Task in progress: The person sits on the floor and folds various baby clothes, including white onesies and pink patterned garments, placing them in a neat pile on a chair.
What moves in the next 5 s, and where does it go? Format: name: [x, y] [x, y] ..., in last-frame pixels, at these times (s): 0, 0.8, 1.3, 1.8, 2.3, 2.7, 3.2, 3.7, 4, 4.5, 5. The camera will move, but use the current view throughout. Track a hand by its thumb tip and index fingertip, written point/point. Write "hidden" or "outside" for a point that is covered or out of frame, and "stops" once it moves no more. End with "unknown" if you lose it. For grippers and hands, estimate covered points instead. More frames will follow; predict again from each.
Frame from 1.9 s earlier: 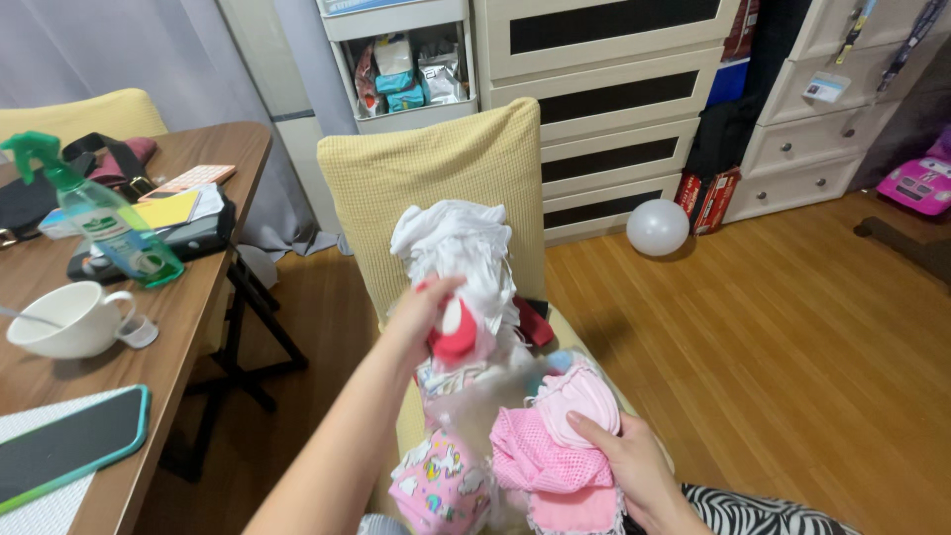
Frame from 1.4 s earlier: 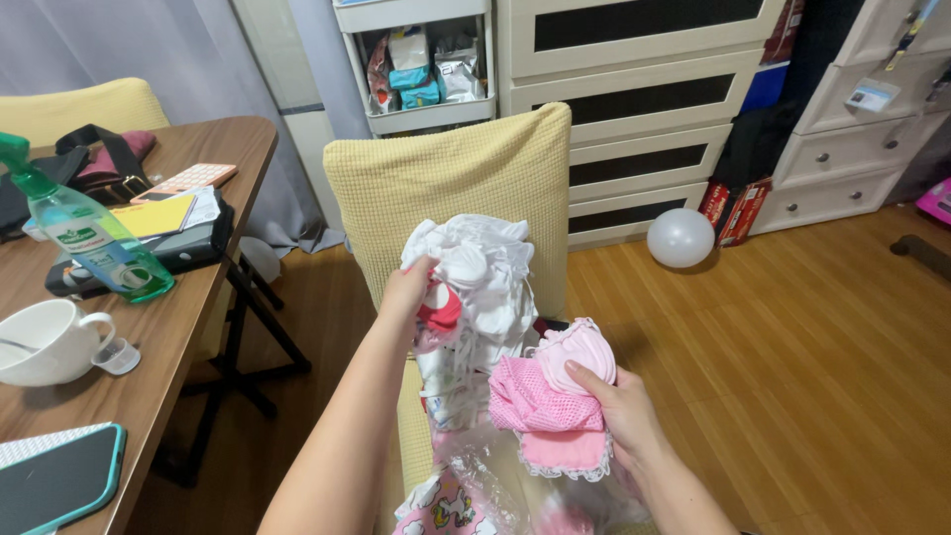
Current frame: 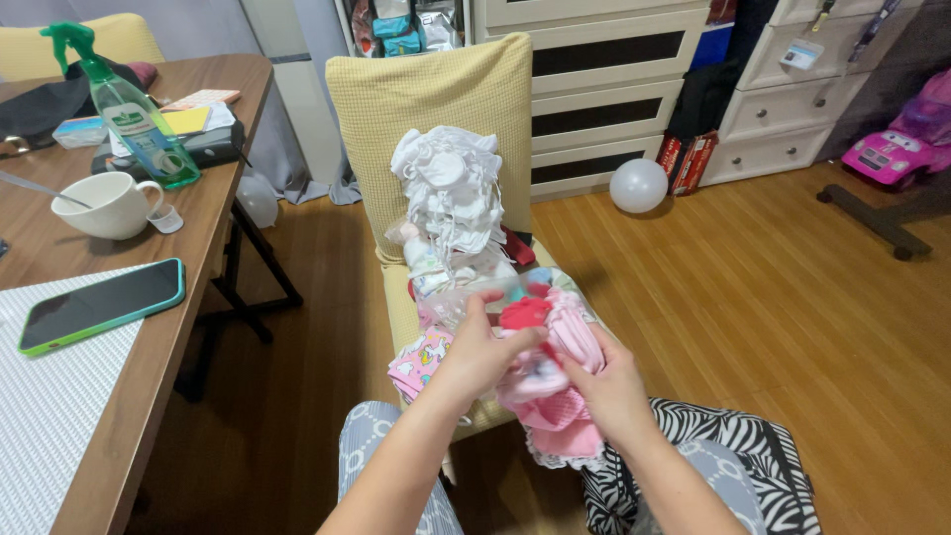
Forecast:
red fox mittens: [525, 315] [567, 308] [579, 323] [569, 339] [565, 332] [533, 324] [531, 318] [531, 306] [515, 290] [533, 291] [507, 287]
pale pink printed mittens: [530, 377] [558, 347] [551, 345] [496, 317] [531, 362] [512, 384] [528, 394] [543, 378] [532, 352] [566, 351] [546, 358]
pale pink mittens with strings: [575, 336] [606, 336] [614, 349] [611, 349] [604, 342] [584, 352] [603, 348] [594, 352] [593, 345] [590, 329] [583, 359]
pink mesh lace-trimmed bonnets: [560, 419] [568, 424] [572, 432] [556, 419] [577, 436] [572, 437] [582, 439] [566, 451] [561, 436] [555, 437] [543, 437]
left hand: [539, 337]/[499, 295] [531, 348]/[537, 323] [564, 364]/[549, 338] [471, 316]/[483, 281] [570, 378]/[558, 339] [529, 344]/[530, 336] [504, 340]/[523, 309] [506, 319]/[538, 305] [488, 301]/[520, 288] [534, 322]/[524, 305] [477, 291]/[483, 283]
right hand: [561, 358]/[564, 324] [592, 355]/[577, 337] [596, 354]/[577, 341] [589, 354]/[571, 336] [582, 357]/[574, 347] [581, 363]/[574, 352] [598, 355]/[579, 349] [582, 363]/[556, 356] [583, 361]/[560, 355] [597, 357]/[566, 343] [563, 375]/[546, 362]

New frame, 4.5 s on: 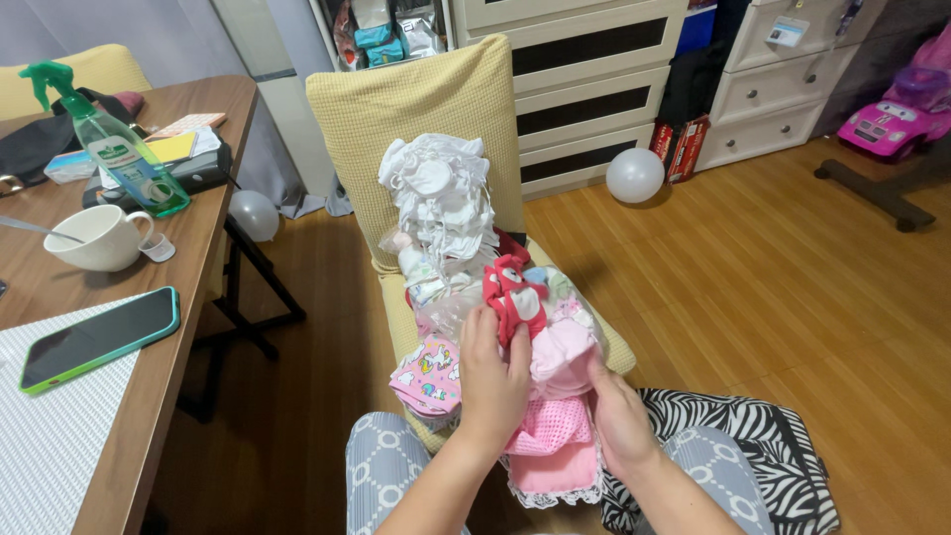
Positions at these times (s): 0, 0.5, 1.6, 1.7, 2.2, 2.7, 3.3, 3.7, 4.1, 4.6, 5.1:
red fox mittens: [513, 300] [493, 297] [419, 147] stops
pale pink printed mittens: [559, 354] [539, 362] [542, 279] [540, 281] [536, 298] [542, 339] [482, 322] [554, 354] [505, 336] [545, 364] hidden
pale pink mittens with strings: [581, 330] [576, 360] [571, 275] [569, 276] [567, 302] [586, 341] [578, 353] [578, 345] [490, 322] [561, 358] hidden
pink mesh lace-trimmed bonnets: [553, 441] [541, 442] [534, 334] [534, 337] [542, 381] [557, 428] [550, 433] [589, 443] [569, 411] [590, 397] [546, 378]
left hand: [522, 328]/[511, 312] [466, 299]/[472, 290] [394, 149]/[375, 142] [397, 151]/[384, 144] [532, 308]/[500, 280] [514, 340]/[490, 302] [489, 335]/[476, 316] [592, 377]/[543, 337] [490, 337]/[486, 330] [556, 390]/[527, 356] [498, 378]/[537, 362]
right hand: [589, 358]/[558, 346] [557, 378]/[540, 365] [557, 287]/[540, 285] [556, 288]/[539, 286] [544, 326]/[534, 312] [574, 352]/[554, 337] [559, 392]/[557, 355] [560, 398]/[571, 346] [572, 408]/[574, 350] [566, 375]/[598, 321] [542, 375]/[570, 327]

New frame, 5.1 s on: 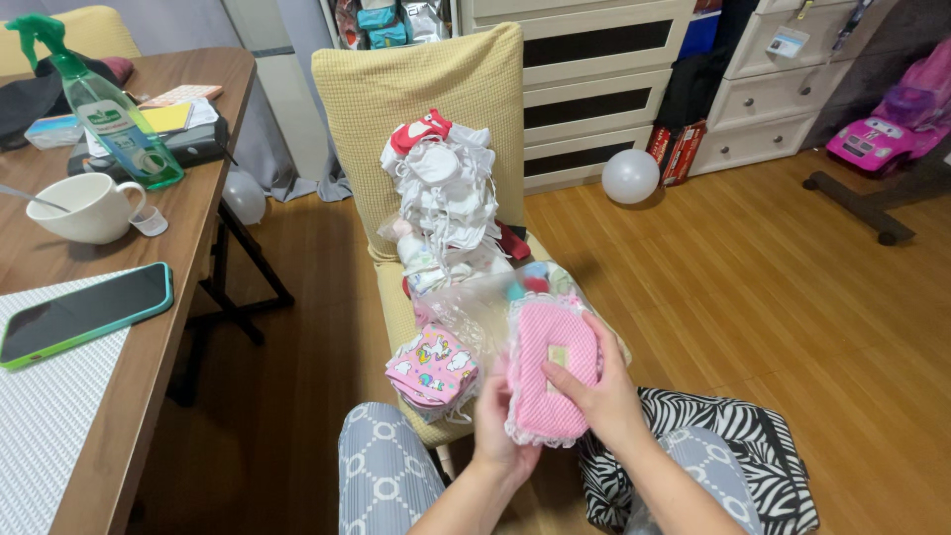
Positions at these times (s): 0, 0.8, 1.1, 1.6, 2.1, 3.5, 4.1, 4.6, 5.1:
pale pink mittens with strings: hidden hidden hidden hidden hidden [496, 337] [458, 320] [399, 344] [404, 356]
pink mesh lace-trimmed bonnets: [551, 372] [383, 336] [424, 340] [427, 345] [424, 328] stops
clear plastic bag: [475, 309] [476, 304] [515, 308] [519, 317] [516, 313] [535, 298] [524, 315] stops
small pink and white booties: hidden hidden [524, 355] [524, 355] [524, 355] hidden [511, 358] [505, 361] [535, 333]
left hand: [501, 370]/[540, 355] [392, 354]/[405, 350] [444, 347]/[425, 355] [442, 350]/[387, 360] [472, 345]/[472, 327] [506, 315]/[503, 287] [427, 310]/[492, 305] [368, 346]/[425, 323] [372, 359]/[425, 335]
right hand: [547, 368]/[577, 321] [475, 363]/[466, 336] [555, 334]/[540, 302] [554, 345]/[543, 309] [558, 348]/[549, 314] [522, 354]/[539, 315] [499, 366]/[516, 348] [505, 363]/[514, 343] [537, 324]/[532, 315]

